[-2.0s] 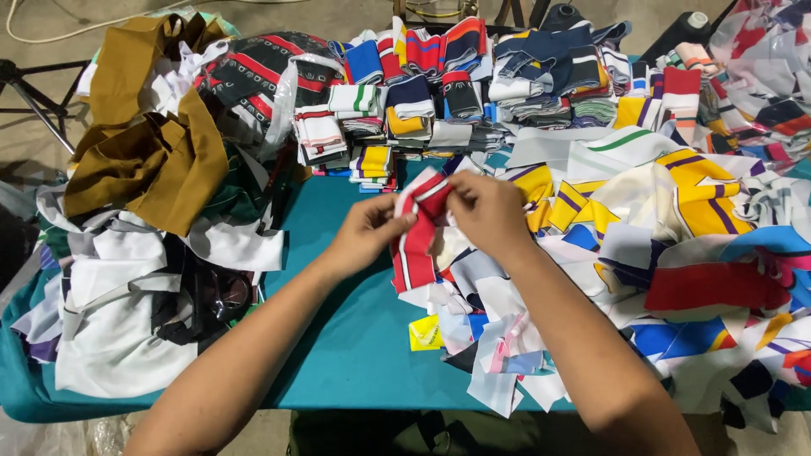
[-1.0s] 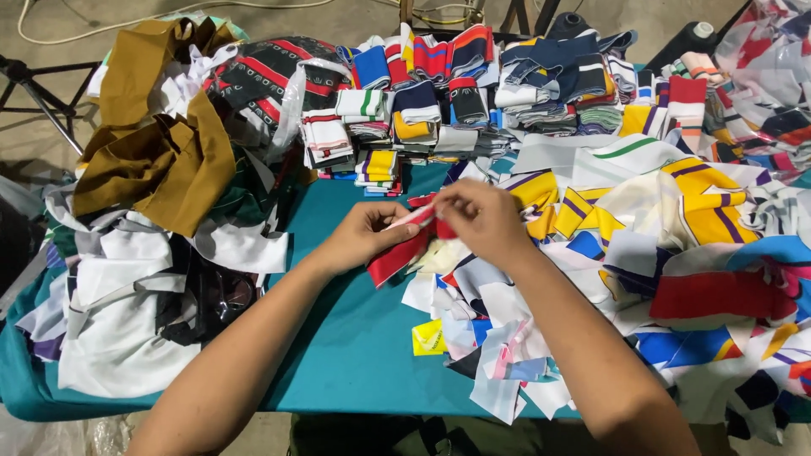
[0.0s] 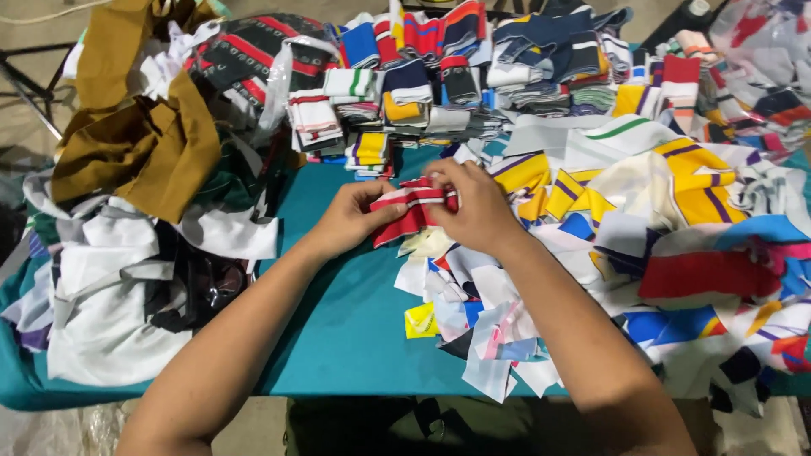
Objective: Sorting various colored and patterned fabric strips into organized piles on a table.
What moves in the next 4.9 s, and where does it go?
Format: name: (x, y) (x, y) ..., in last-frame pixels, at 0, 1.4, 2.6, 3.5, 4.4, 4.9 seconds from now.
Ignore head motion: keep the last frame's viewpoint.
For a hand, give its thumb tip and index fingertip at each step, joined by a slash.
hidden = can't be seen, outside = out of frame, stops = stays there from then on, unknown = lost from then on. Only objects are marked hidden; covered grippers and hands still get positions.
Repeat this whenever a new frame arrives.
left hand: (408, 207)/(409, 208) (369, 192)/(385, 181) (419, 227)/(420, 210) (379, 201)/(389, 199) (408, 205)/(413, 200) (408, 204)/(413, 201)
right hand: (435, 207)/(425, 180) (424, 216)/(426, 203) (426, 214)/(418, 212) (426, 212)/(420, 205) (415, 213)/(412, 207) (421, 195)/(422, 205)

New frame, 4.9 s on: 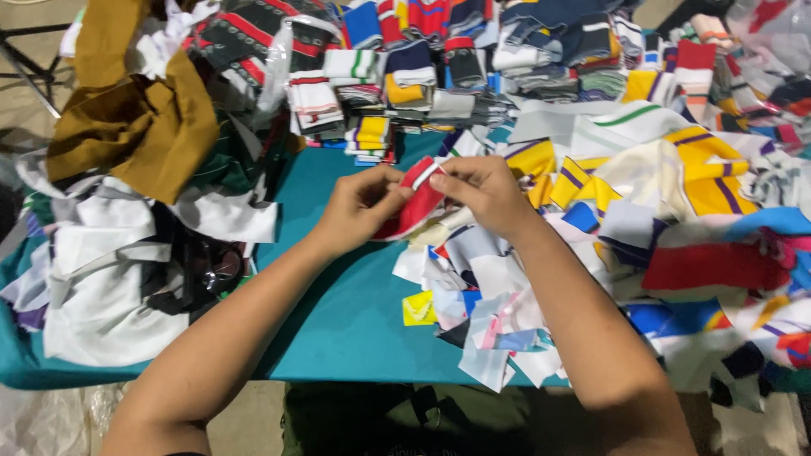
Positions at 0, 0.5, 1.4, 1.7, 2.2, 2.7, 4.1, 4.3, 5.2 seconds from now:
red fabric strip with white stripes: (412, 200) (438, 170) (445, 155) (453, 168) (425, 183) (419, 199) (416, 184) (412, 181) (416, 195)
left hand: (410, 191)/(415, 187) (413, 185)/(416, 194) (374, 194)/(378, 186) (378, 227)/(381, 201) (341, 207)/(342, 196) (413, 182)/(426, 195) (388, 202)/(407, 198) (368, 179)/(392, 179) (395, 200)/(402, 200)
right hand: (424, 181)/(424, 192) (495, 119)/(481, 141) (580, 105)/(567, 104) (575, 102)/(564, 106) (527, 106)/(531, 109) (442, 159)/(435, 159) (428, 196)/(442, 184) (422, 195)/(446, 181) (412, 215)/(399, 183)

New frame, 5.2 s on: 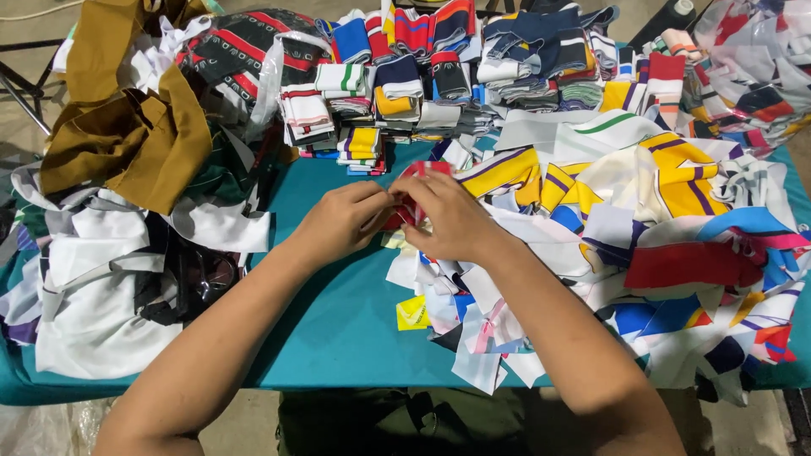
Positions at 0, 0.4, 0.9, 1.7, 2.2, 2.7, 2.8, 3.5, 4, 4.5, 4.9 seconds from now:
red fabric strip with white stripes: (408, 203) (408, 203) (398, 200) (382, 185) (389, 199) (394, 205) (399, 209) (402, 207) (409, 199) (408, 208) (411, 208)
left hand: (388, 207)/(394, 208) (389, 206)/(400, 200) (390, 205)/(395, 176) (356, 175)/(352, 163) (366, 182)/(363, 171) (390, 202)/(391, 190) (394, 206)/(398, 195) (386, 197)/(389, 185) (374, 181)/(389, 176) (389, 199)/(399, 187) (381, 188)/(386, 179)
right hand: (405, 222)/(391, 191) (397, 221)/(395, 193) (410, 200)/(402, 194) (404, 200)/(408, 192) (402, 210)/(423, 228) (401, 213)/(398, 188) (402, 217)/(400, 196) (406, 212)/(407, 200) (422, 182)/(414, 178) (406, 198)/(408, 198) (412, 193)/(408, 189)

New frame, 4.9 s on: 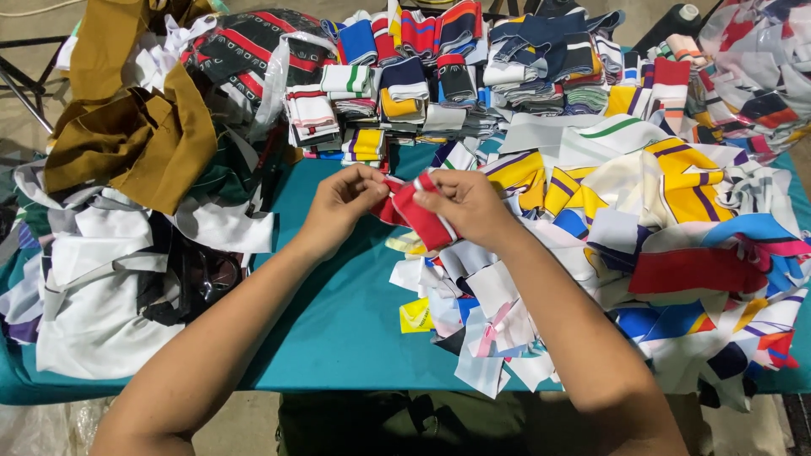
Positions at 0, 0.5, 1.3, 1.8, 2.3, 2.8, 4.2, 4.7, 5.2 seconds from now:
left hand: (386, 190)/(391, 181) (391, 193)/(396, 189) (393, 205)/(404, 212) (404, 203)/(411, 210) (401, 205)/(402, 205) (399, 198)/(404, 200) (396, 195)/(405, 200) (384, 190)/(392, 170) (398, 198)/(404, 190)
right hand: (417, 195)/(413, 192) (428, 182)/(416, 182) (411, 193)/(415, 181) (407, 200)/(407, 184) (407, 207)/(412, 170) (409, 209)/(411, 180) (409, 195)/(407, 193) (417, 184)/(411, 185) (409, 193)/(411, 194)

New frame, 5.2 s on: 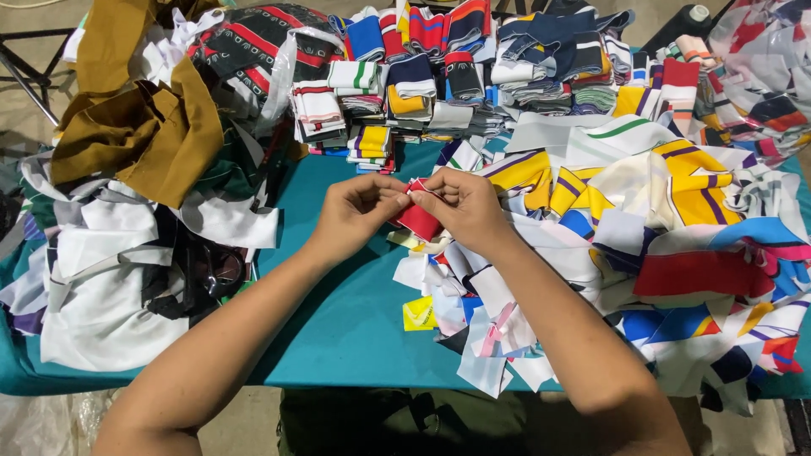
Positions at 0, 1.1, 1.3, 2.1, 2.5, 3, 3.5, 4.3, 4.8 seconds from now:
red fabric strip with white stripes: (418, 215) (418, 218) (418, 218) (420, 225) (420, 225) (395, 197) (379, 179) (403, 188) (387, 190)
left hand: (404, 196)/(410, 188) (400, 193)/(405, 181) (399, 192)/(407, 184) (409, 203)/(412, 194) (405, 203)/(409, 196) (371, 166)/(375, 148) (324, 155)/(328, 134) (360, 201)/(365, 194) (352, 198)/(367, 183)
right hand: (415, 191)/(417, 192) (415, 193)/(412, 190) (414, 196)/(415, 192) (411, 199)/(413, 198) (411, 195)/(412, 195) (398, 220)/(399, 203) (420, 196)/(417, 196) (438, 194)/(432, 191) (430, 189)/(423, 183)

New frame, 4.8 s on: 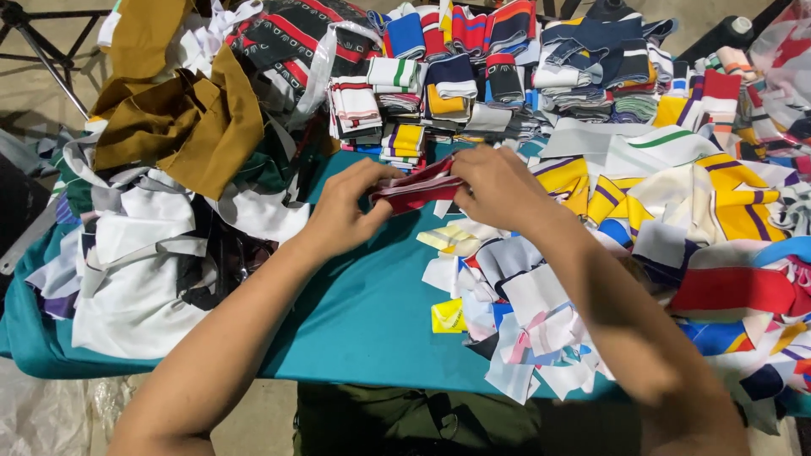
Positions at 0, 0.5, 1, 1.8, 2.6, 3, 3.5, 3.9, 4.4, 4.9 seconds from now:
red fabric strip with white stripes: (418, 187) (419, 186) (428, 186) (429, 195) (431, 205) (459, 203) (424, 199) (424, 205) (422, 207) (415, 203)
left hand: (384, 194)/(401, 180) (382, 189)/(395, 178) (397, 184)/(409, 172) (372, 178)/(378, 165) (370, 205)/(386, 178) (440, 204)/(446, 176) (391, 177)/(401, 171) (386, 191)/(390, 186) (383, 213)/(391, 196) (361, 191)/(373, 187)
right hand: (460, 188)/(452, 181) (464, 180)/(453, 173) (462, 189)/(448, 189) (479, 174)/(464, 177) (457, 178)/(450, 192) (454, 178)/(448, 192) (449, 185)/(447, 193) (452, 185)/(452, 196) (460, 202)/(454, 200) (461, 193)/(460, 195)

